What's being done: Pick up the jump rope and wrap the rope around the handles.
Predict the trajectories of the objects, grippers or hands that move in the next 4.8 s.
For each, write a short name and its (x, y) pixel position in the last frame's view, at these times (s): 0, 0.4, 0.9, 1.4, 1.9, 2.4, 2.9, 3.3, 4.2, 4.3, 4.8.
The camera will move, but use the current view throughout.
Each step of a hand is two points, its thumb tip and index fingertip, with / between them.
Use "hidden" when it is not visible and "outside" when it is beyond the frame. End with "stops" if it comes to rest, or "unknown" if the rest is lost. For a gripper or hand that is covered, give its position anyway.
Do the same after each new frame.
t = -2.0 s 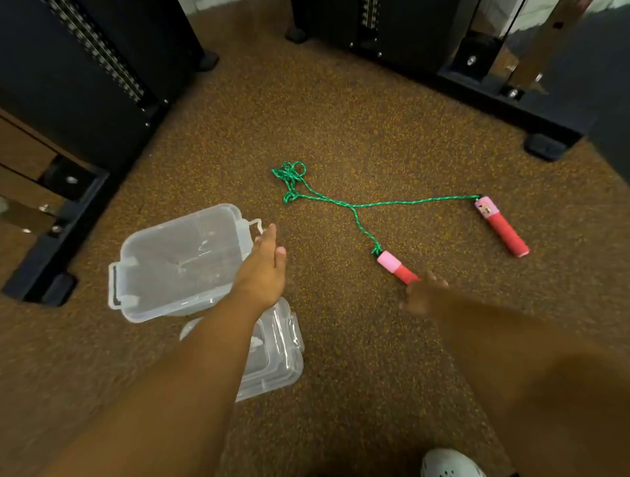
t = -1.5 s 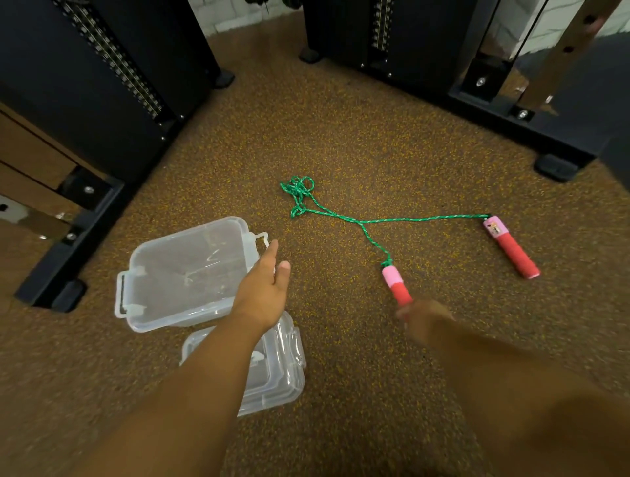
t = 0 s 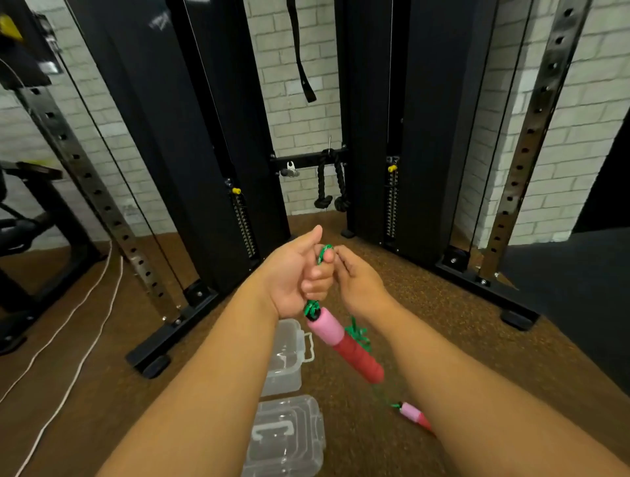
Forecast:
green jump rope with pink and red handles: (322, 321) (316, 327) (295, 321) (288, 334) (298, 311) (301, 291) (292, 308) (288, 314) (303, 319) (303, 323) (305, 318)
left hand: (324, 229)/(332, 261) (330, 241)/(343, 222) (280, 237)/(299, 224) (295, 245)/(323, 240) (307, 244)/(319, 203) (294, 237)/(278, 166) (299, 241)/(298, 186) (272, 200)/(300, 172) (288, 219)/(291, 179) (292, 219)/(298, 181) (272, 205)/(308, 184)
right hand: (331, 257)/(322, 270) (322, 268)/(307, 273) (313, 314)/(303, 306) (303, 274)/(303, 274) (329, 288)/(317, 305) (322, 293)/(319, 302) (303, 290)/(302, 282) (316, 229)/(306, 232) (312, 283)/(319, 278) (319, 262)/(319, 260) (324, 249)/(315, 263)

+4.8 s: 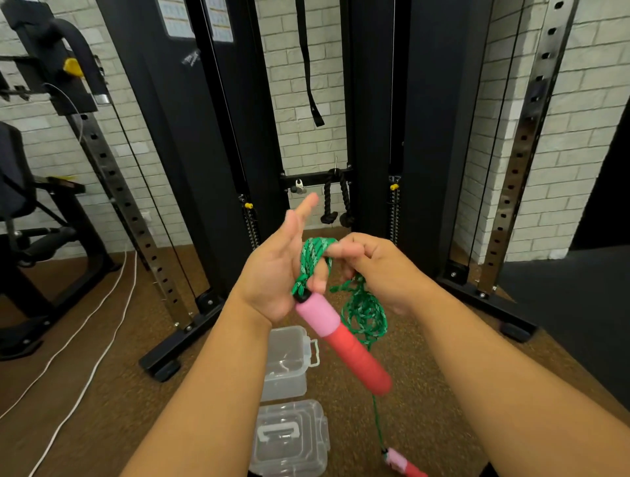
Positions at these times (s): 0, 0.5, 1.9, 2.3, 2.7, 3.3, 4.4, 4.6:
green jump rope with pink and red handles: (316, 311) (297, 278) (305, 304) (299, 294) (290, 292) (290, 286) (307, 287) (292, 288)
left hand: (296, 210)/(322, 196) (251, 184)/(278, 164) (318, 222)/(315, 187) (312, 224)/(302, 174) (278, 215)/(275, 167) (276, 203)/(262, 159) (307, 238)/(276, 151) (292, 243)/(269, 153)
right hand: (334, 248)/(327, 257) (335, 292)/(328, 298) (327, 227)/(323, 226) (343, 236)/(333, 249) (353, 244)/(338, 261) (316, 291)/(315, 283) (317, 272)/(302, 253) (328, 291)/(299, 262)

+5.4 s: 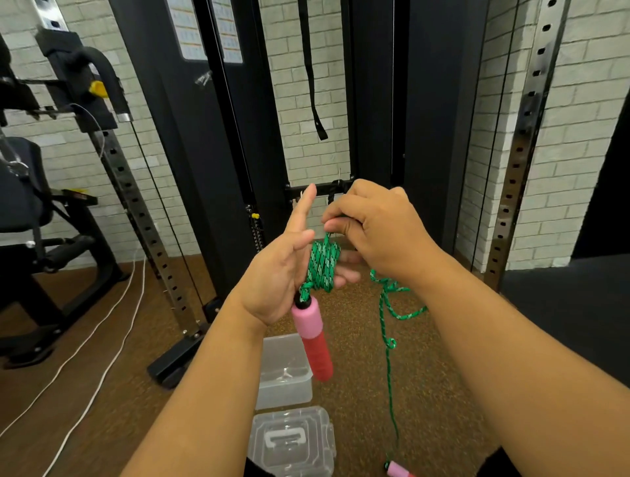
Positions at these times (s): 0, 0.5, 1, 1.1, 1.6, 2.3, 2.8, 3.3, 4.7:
green jump rope with pink and red handles: (307, 311) (298, 284) (299, 307) (298, 309) (300, 311) (288, 276) (302, 314) (307, 316) (293, 322)
left hand: (314, 231)/(320, 184) (267, 197)/(263, 152) (306, 223)/(296, 187) (309, 226)/(305, 188) (296, 213)/(313, 180) (250, 197)/(242, 158) (310, 228)/(307, 196) (293, 217)/(315, 184) (299, 220)/(303, 192)
right hand: (329, 218)/(324, 218) (323, 269)/(307, 251) (312, 253)/(319, 251) (315, 248)/(320, 245) (334, 248)/(318, 248) (326, 297)/(327, 303) (323, 262)/(329, 266) (346, 241)/(331, 240) (344, 208)/(342, 201)

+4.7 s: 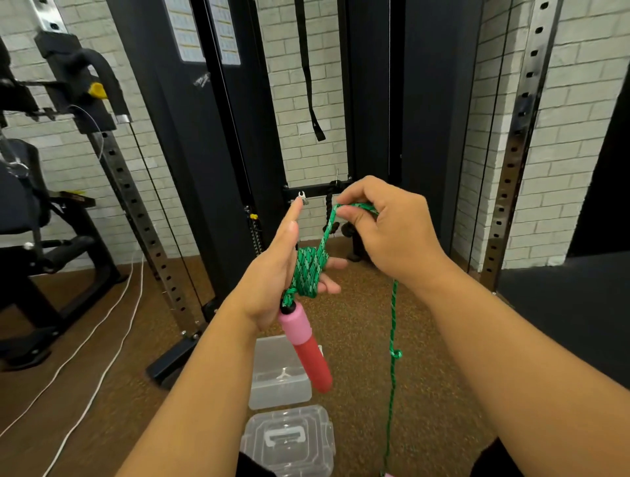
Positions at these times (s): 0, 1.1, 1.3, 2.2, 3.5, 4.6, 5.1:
green jump rope with pink and red handles: (293, 317) (308, 304) (307, 321) (290, 289) (305, 296) (294, 318) (288, 279)
left hand: (299, 217)/(303, 191) (300, 221)/(283, 185) (316, 229)/(311, 198) (275, 208)/(259, 169) (263, 204)/(268, 168) (264, 205)/(302, 176) (253, 203)/(219, 152)
right hand: (342, 206)/(340, 199) (314, 282)/(326, 284) (320, 265)/(332, 259) (319, 292)/(314, 285) (331, 265)/(319, 252) (339, 244)/(320, 236) (323, 277)/(311, 263)

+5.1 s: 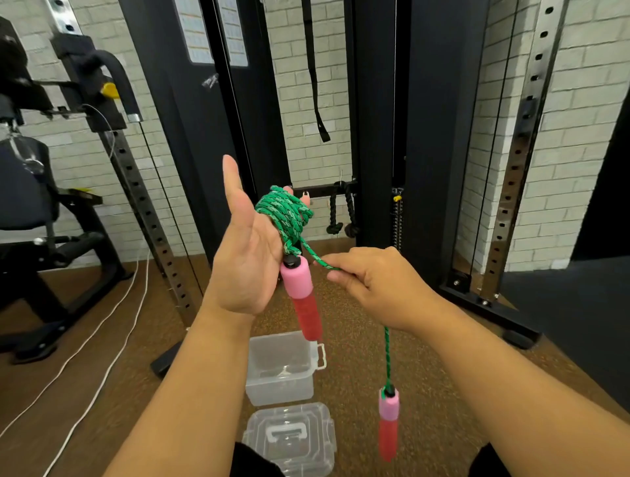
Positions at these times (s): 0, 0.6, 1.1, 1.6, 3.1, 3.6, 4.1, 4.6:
green jump rope with pink and red handles: (295, 272) (293, 316) (306, 303) (300, 290) (316, 305) (321, 308) (323, 312) (330, 315)
left hand: (266, 197)/(232, 150) (307, 218)/(320, 201) (258, 196)/(287, 158) (291, 234)/(324, 202) (332, 252)/(277, 174) (342, 292)/(343, 212) (336, 304)/(338, 240) (329, 300)/(328, 258)
right hand: (329, 272)/(317, 258) (325, 248)/(327, 242) (345, 249)/(331, 247) (319, 285)/(317, 282) (330, 257)/(307, 252) (332, 277)/(306, 255) (328, 299)/(311, 273) (327, 297)/(325, 283)

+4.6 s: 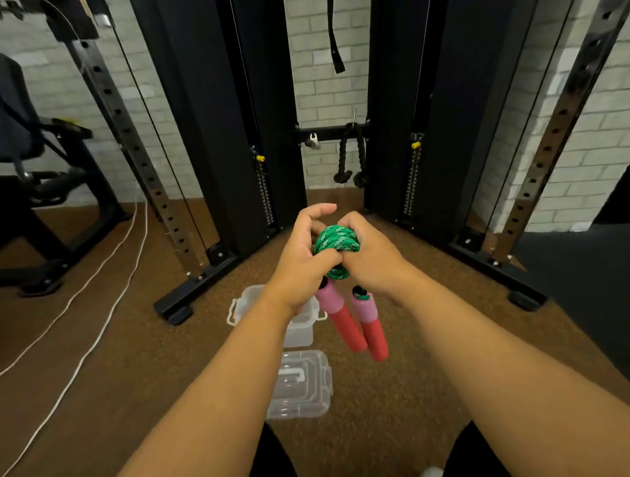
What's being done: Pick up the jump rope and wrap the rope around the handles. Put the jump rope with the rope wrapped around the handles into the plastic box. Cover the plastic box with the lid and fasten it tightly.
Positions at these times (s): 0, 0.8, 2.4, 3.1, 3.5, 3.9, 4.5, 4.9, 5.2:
green jump rope with pink and red handles: (338, 275) (344, 280) (371, 322) (371, 332) (370, 340) (364, 326) (365, 322) (365, 322) hidden
clear plastic box: (293, 320) (293, 320) (377, 340) (378, 339) (378, 339) (378, 339) (378, 339) (378, 339) (376, 346)
clear plastic lid with handle: (296, 383) (296, 383) (296, 383) (296, 383) (296, 383) (296, 383) (286, 375) (313, 309) (368, 332)
left hand: (337, 258)/(339, 209) (323, 266)/(302, 269) (357, 357)/(349, 314) (369, 345)/(366, 342) unknown
right hand: (335, 254)/(334, 239) (348, 275)/(342, 263) (373, 317)/(367, 304) (369, 335)/(377, 324) (377, 371)/(373, 372) (366, 338)/(363, 336) (366, 347)/(360, 345) (355, 324)/(360, 314) (397, 339)/(407, 339)

